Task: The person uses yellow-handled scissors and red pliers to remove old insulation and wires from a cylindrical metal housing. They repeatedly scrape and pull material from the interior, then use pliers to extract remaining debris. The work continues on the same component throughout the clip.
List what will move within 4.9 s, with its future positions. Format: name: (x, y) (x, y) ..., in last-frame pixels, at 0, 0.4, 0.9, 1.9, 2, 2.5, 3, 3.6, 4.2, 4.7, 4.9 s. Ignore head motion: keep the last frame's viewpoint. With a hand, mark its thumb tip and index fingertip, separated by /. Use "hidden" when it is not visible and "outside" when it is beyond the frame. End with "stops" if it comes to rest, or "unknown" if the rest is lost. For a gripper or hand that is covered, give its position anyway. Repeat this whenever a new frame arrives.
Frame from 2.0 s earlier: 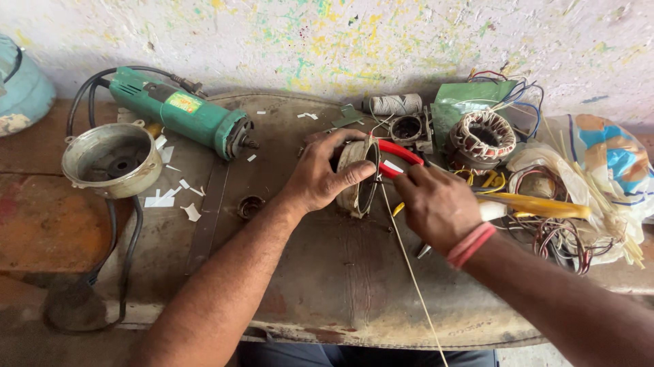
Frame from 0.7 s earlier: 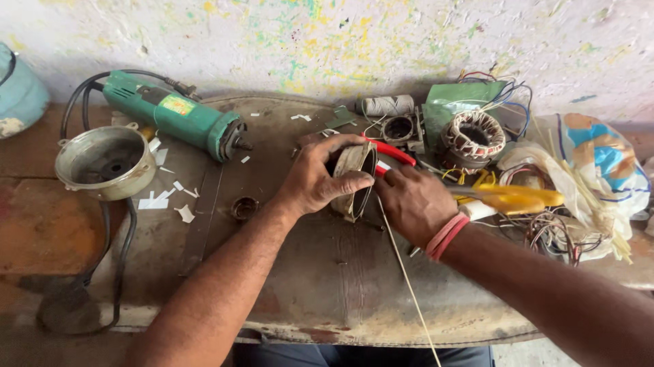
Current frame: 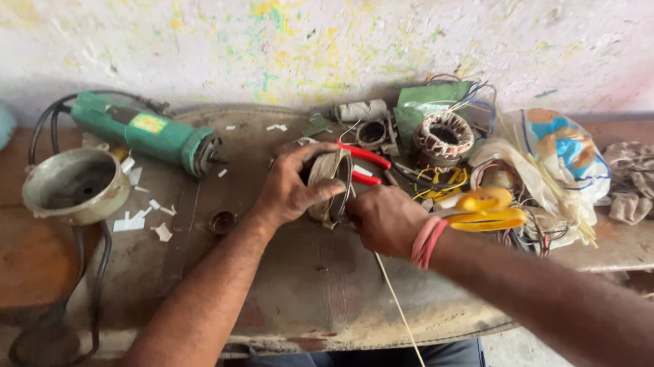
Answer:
shallow round metal motor housing: (330, 186) (328, 186) (327, 187) (335, 176) (336, 172) (329, 191) (320, 188) (327, 181) stops
yellow-handled scissors: (458, 212) (453, 211) (455, 202) (469, 199) (472, 200) (471, 199) (489, 209) (447, 197) (441, 219) (436, 208) (440, 215)
left hand: (338, 191)/(334, 150) (337, 191)/(334, 149) (337, 191)/(335, 151) (332, 189)/(329, 142) (333, 188)/(327, 137) (328, 180)/(334, 154) (326, 191)/(320, 153) (334, 183)/(329, 144) stops
right hand: (357, 221)/(349, 217) (360, 219)/(356, 216) (356, 217)/(352, 215) (381, 180)/(382, 177) (384, 173)/(392, 171) (365, 204)/(396, 193) (397, 205)/(389, 190) (363, 190)/(360, 174) (354, 211)/(345, 194) (347, 207)/(345, 196) (352, 202)/(346, 188)

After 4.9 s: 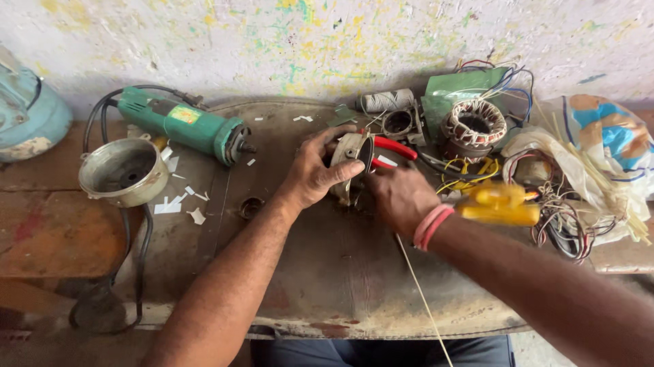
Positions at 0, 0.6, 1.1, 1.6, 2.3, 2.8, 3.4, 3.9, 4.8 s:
shallow round metal motor housing: (352, 168) (346, 167) (350, 168) (347, 171) (352, 170) (353, 170) (354, 167) (356, 170) (365, 182)
yellow-handled scissors: (466, 204) (463, 187) (462, 205) (462, 193) (465, 199) (463, 191) (464, 201) (466, 203) (509, 195)
left hand: (357, 168)/(355, 133) (355, 170)/(352, 132) (354, 167)/(355, 131) (355, 169)/(355, 131) (356, 170)/(357, 134) (357, 172)/(355, 134) (356, 170)/(357, 133) (354, 172)/(355, 135) (335, 164)/(318, 148)
right hand: (375, 189)/(369, 175) (380, 195)/(372, 170) (374, 199)/(365, 178) (370, 186)/(363, 173) (366, 200)/(364, 194) (370, 193)/(363, 183) (374, 194)/(368, 183) (367, 201)/(365, 197) (423, 165)/(428, 149)

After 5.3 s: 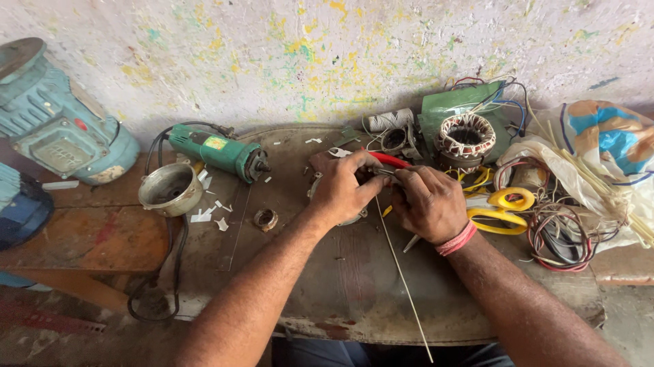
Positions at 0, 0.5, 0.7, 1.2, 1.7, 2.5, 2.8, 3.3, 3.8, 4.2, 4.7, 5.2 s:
shallow round metal motor housing: (345, 204) (345, 204) (345, 204) (345, 204) (344, 195) (351, 189) (341, 181) (345, 188) (339, 187) (324, 164) (318, 162) (318, 163)
yellow-handled scissors: (477, 205) (479, 203) (479, 201) (479, 200) (477, 201) (476, 201) (478, 205) (472, 215) (455, 198) (450, 198) (444, 191) (450, 179)
left hand: (387, 180)/(379, 168) (320, 150)/(325, 146) (307, 181)/(293, 156) (285, 183)/(282, 174) (340, 178)/(333, 166) (345, 202)/(334, 179) (352, 168)/(331, 143) (360, 173)/(342, 155) (361, 163)/(355, 154) (348, 174)/(349, 149) stops
right hand: (396, 192)/(399, 173) (398, 189)/(401, 177) (399, 187)/(403, 175) (398, 187)/(403, 176) (398, 188)/(403, 176) (398, 183)/(403, 171) (400, 182)/(406, 169) (395, 211)/(387, 193) (379, 188)/(368, 170) (374, 197)/(368, 178) (365, 201)/(358, 189) (375, 200)/(362, 182)

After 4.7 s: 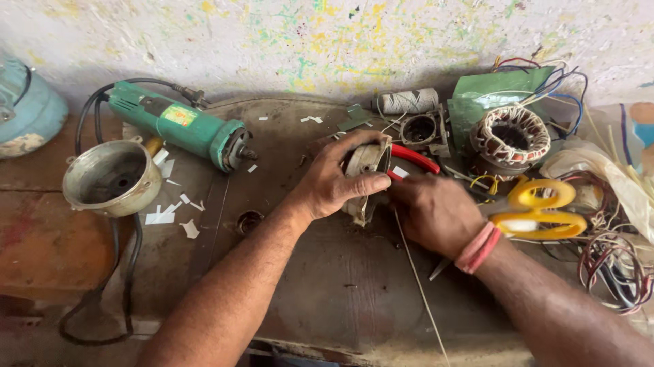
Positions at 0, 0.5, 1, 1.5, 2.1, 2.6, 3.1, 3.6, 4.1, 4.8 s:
shallow round metal motor housing: (368, 179) (364, 179) (373, 180) (370, 183) (368, 181) (371, 181) (372, 178) (373, 181) (387, 179) (406, 194)
yellow-handled scissors: (501, 209) (503, 190) (495, 196) (508, 198) (503, 216) (497, 199) (500, 201) (497, 208) (540, 199) (555, 201)
left hand: (383, 184)/(383, 140) (379, 184)/(382, 140) (381, 190)/(385, 145) (377, 187)/(382, 144) (377, 187)/(381, 143) (377, 185)/(381, 142) (375, 185)/(381, 142) (375, 185)/(381, 140) (394, 208)/(390, 129) (380, 232)/(390, 142)
right hand: (395, 209)/(387, 195) (403, 206)/(388, 183) (392, 215)/(388, 202) (407, 207)/(396, 189) (392, 221)/(387, 209) (391, 210)/(385, 195) (397, 199)/(393, 186) (391, 215)/(380, 201) (418, 200)/(432, 186) (427, 196)/(429, 179)

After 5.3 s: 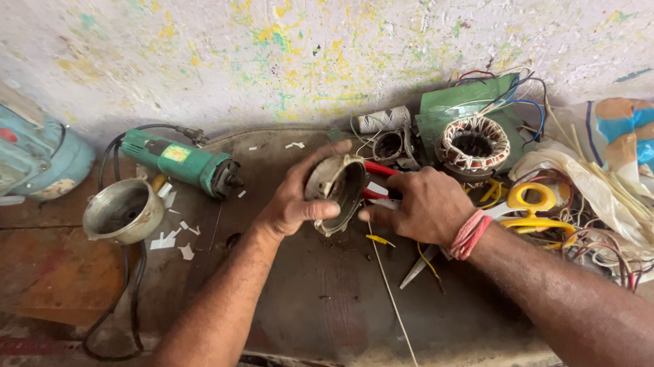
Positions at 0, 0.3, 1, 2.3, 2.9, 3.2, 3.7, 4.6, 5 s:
yellow-handled scissors: (501, 212) (502, 213) (502, 213) (451, 229) (459, 215) (451, 232) (451, 228) (454, 221) (460, 212)
left hand: (329, 212)/(344, 147) (327, 219)/(340, 154) (328, 217)/(338, 154) (330, 213)/(336, 160) stops
right hand: (368, 215)/(386, 198) (381, 200)/(393, 201) (390, 197)/(386, 185) (366, 228)/(358, 209) (369, 223)/(363, 205) (372, 227)/(366, 208) (365, 228)/(353, 202) (373, 223)/(370, 206) (367, 228)/(367, 217)

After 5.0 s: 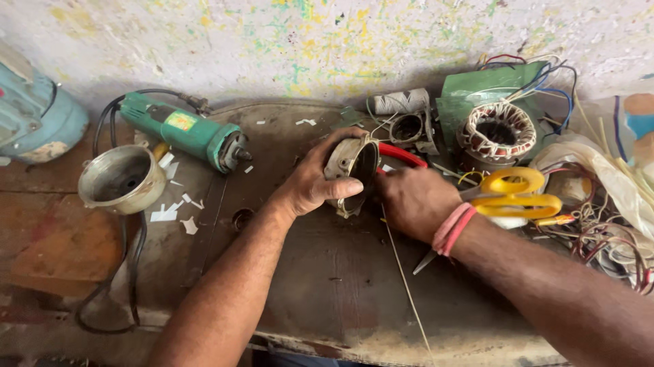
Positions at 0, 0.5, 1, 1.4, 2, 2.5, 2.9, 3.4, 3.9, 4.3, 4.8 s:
yellow-handled scissors: (478, 196) (477, 199) (488, 209) (480, 207) (466, 197) (465, 206) (464, 207) (466, 206) (465, 202) (464, 207) (478, 202)
left hand: (351, 190)/(360, 137) (354, 189)/(363, 134) (338, 196)/(353, 142) (361, 202)/(365, 138) (354, 186)/(357, 135) (353, 185)/(357, 135) (355, 183)/(358, 135) (354, 183)/(357, 134) (355, 184)/(359, 134) (352, 183)/(357, 133) (350, 199)/(364, 137)
right hand: (380, 208)/(380, 197) (381, 206)/(377, 195) (391, 203)/(392, 185) (388, 198)/(389, 182) (377, 203)/(371, 179) (377, 206)/(374, 189) (377, 202)/(376, 184) (378, 200)/(373, 180) (378, 202)/(372, 179) (377, 207)/(368, 186) (390, 199)/(386, 174)

